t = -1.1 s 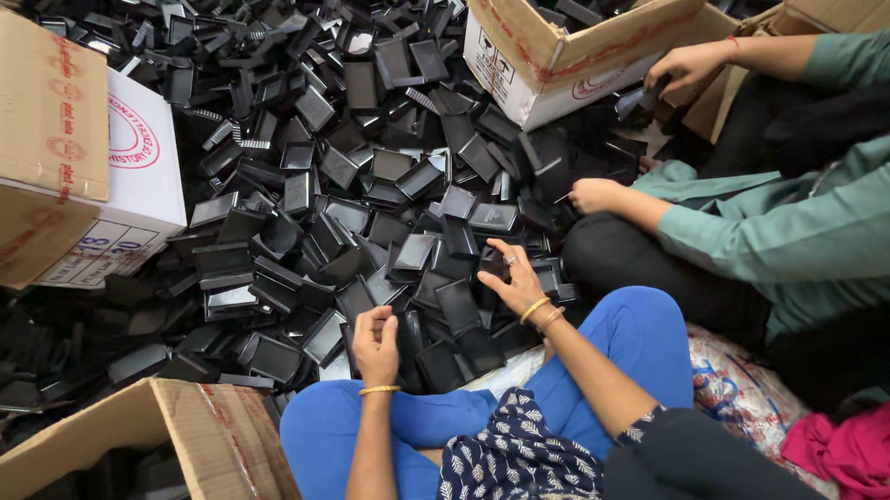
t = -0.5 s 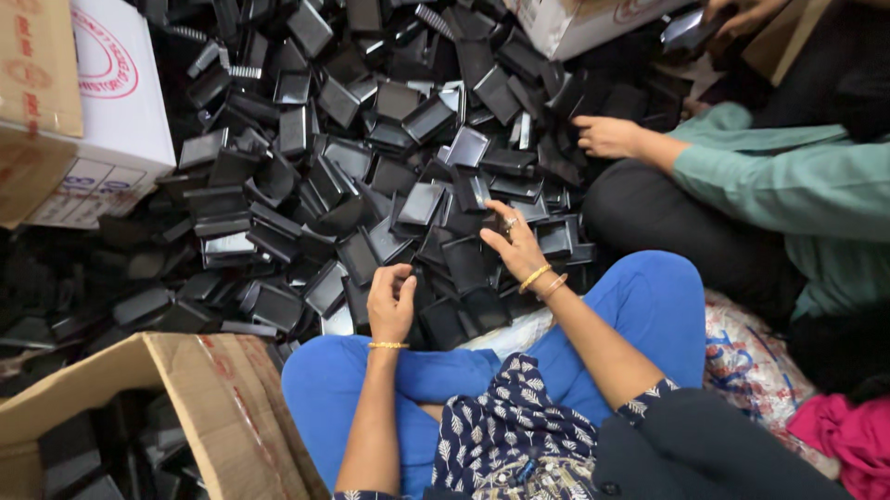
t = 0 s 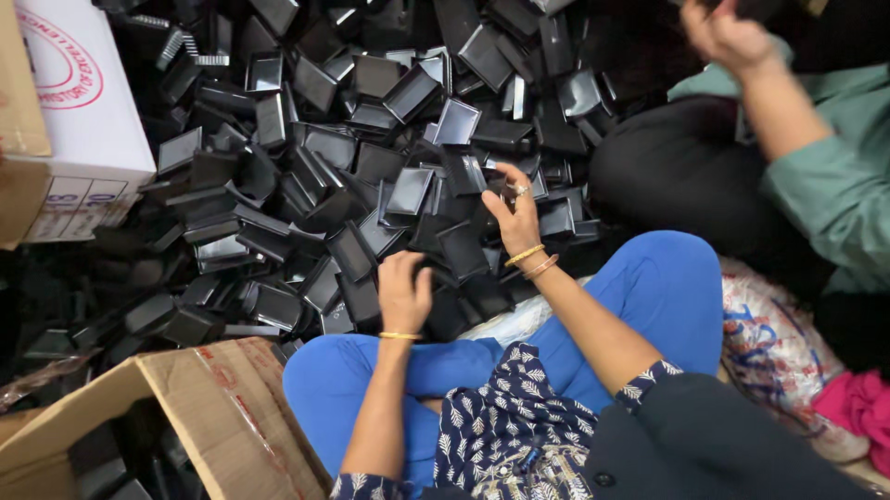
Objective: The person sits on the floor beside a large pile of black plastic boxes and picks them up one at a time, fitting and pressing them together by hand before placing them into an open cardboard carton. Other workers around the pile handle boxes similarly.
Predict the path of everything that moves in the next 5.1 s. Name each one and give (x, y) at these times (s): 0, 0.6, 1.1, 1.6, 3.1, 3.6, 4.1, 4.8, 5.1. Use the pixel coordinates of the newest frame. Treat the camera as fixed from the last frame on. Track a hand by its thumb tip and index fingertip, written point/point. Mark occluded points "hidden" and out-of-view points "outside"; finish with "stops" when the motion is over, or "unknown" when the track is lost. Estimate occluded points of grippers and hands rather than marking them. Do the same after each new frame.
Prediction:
black plastic box half: (502, 189) (496, 198) (516, 189) (511, 191) (464, 250) (449, 233) (198, 358) hidden hidden
black plastic box half: hidden hidden hidden hidden (451, 255) (445, 239) (196, 361) hidden hidden
left hand: (431, 270)/(424, 254) (508, 221)/(514, 201) (333, 140)/(328, 111) (440, 158)/(429, 128) (462, 256)/(448, 247) (451, 255)/(433, 236) (226, 379)/(216, 351) (504, 324)/(489, 302) (512, 312)/(496, 286)
right hand: (485, 197)/(499, 168) (493, 206)/(507, 171) (501, 193)/(513, 166) (496, 195)/(510, 168) (479, 264)/(456, 235) (474, 224)/(460, 212) (487, 213)/(497, 174) (543, 286)/(536, 255) (537, 284)/(528, 247)

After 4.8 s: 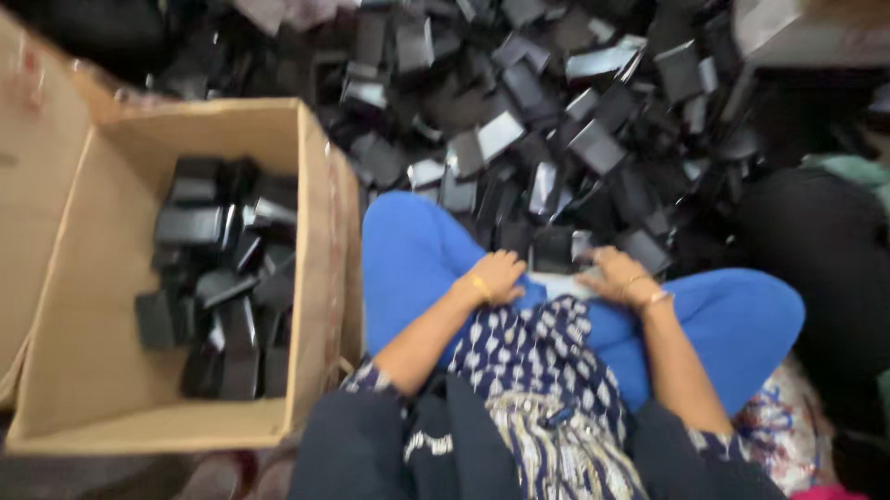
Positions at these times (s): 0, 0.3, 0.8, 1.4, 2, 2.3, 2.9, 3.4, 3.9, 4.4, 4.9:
black plastic box half: (544, 187) (544, 187) (544, 187) (544, 187) (549, 184) (548, 185) (543, 188) (542, 184) (554, 181) (536, 185) (339, 99)
slotted black plastic box half: hidden hidden hidden hidden hidden (493, 121) (524, 200) (524, 200) (538, 194) (522, 199) (329, 110)
left hand: (527, 292)/(525, 269) (541, 285)/(540, 259) (505, 172)/(490, 141) (477, 114)/(467, 90) (449, 94)/(444, 79) (484, 144)/(479, 129) (530, 217)/(519, 182) (533, 221)/(525, 185) (535, 224)/(527, 181) (507, 199)/(505, 185) (316, 145)/(325, 136)
right hand: (577, 285)/(586, 259) (573, 280)/(582, 248) (544, 268)/(562, 235) (532, 246)/(545, 207) (534, 228)/(560, 184) (541, 223)/(559, 176) (541, 223)/(532, 193) (541, 215)/(542, 180) (562, 184)/(549, 172) (535, 198)/(535, 186) (525, 207)/(527, 190)

